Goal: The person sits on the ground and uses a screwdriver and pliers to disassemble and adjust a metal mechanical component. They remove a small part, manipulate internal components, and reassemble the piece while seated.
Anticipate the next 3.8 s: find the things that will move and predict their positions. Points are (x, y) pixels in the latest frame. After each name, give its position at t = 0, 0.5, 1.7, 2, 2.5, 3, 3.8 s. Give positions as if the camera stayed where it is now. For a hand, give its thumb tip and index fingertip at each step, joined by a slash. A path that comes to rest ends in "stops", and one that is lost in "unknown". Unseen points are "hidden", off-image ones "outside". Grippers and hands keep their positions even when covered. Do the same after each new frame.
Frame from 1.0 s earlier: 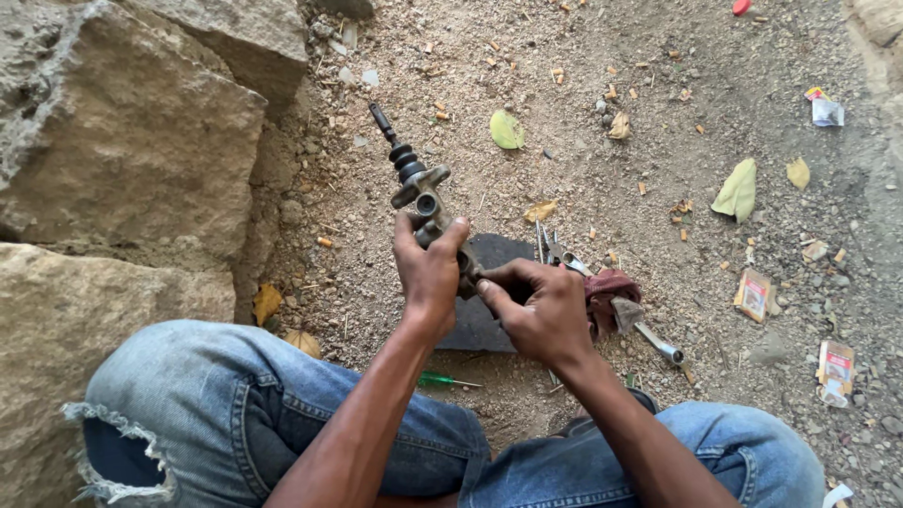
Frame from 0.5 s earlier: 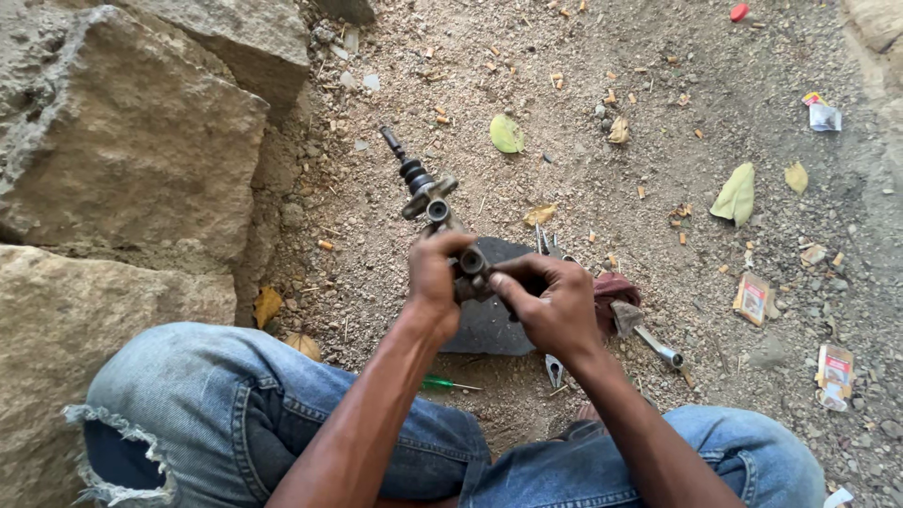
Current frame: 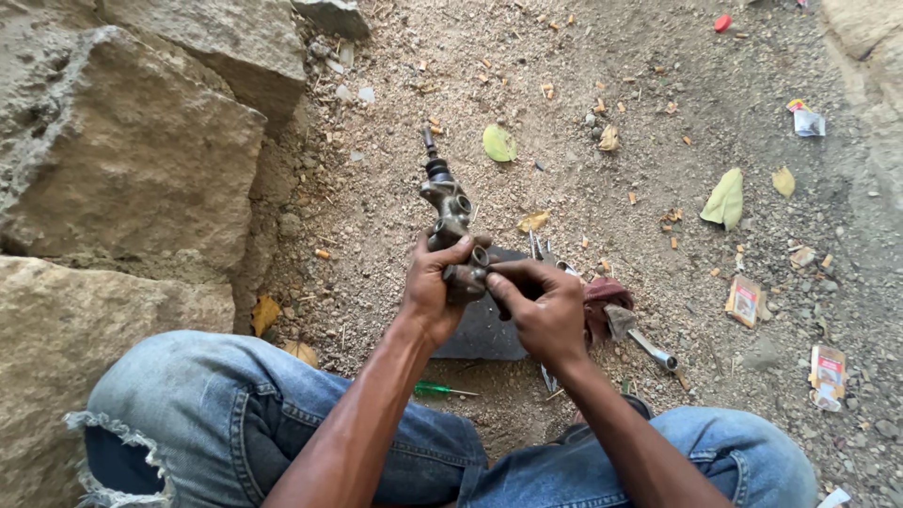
metal master cylinder with black rubber boot: (453, 223) (471, 226) (481, 232) (484, 234) (496, 242) (498, 247) (506, 249)
left hand: (467, 242)/(455, 223) (479, 264)/(464, 237) (452, 241)/(466, 253) (463, 239)/(469, 254) (476, 251)/(482, 261) (480, 255)/(486, 265) (490, 251)/(500, 259)
right hand: (495, 282)/(492, 272) (497, 297)/(491, 284) (499, 291)/(496, 286) (495, 287)/(494, 280) (511, 252)/(511, 242) (517, 263)/(513, 258) (518, 263)/(513, 256)

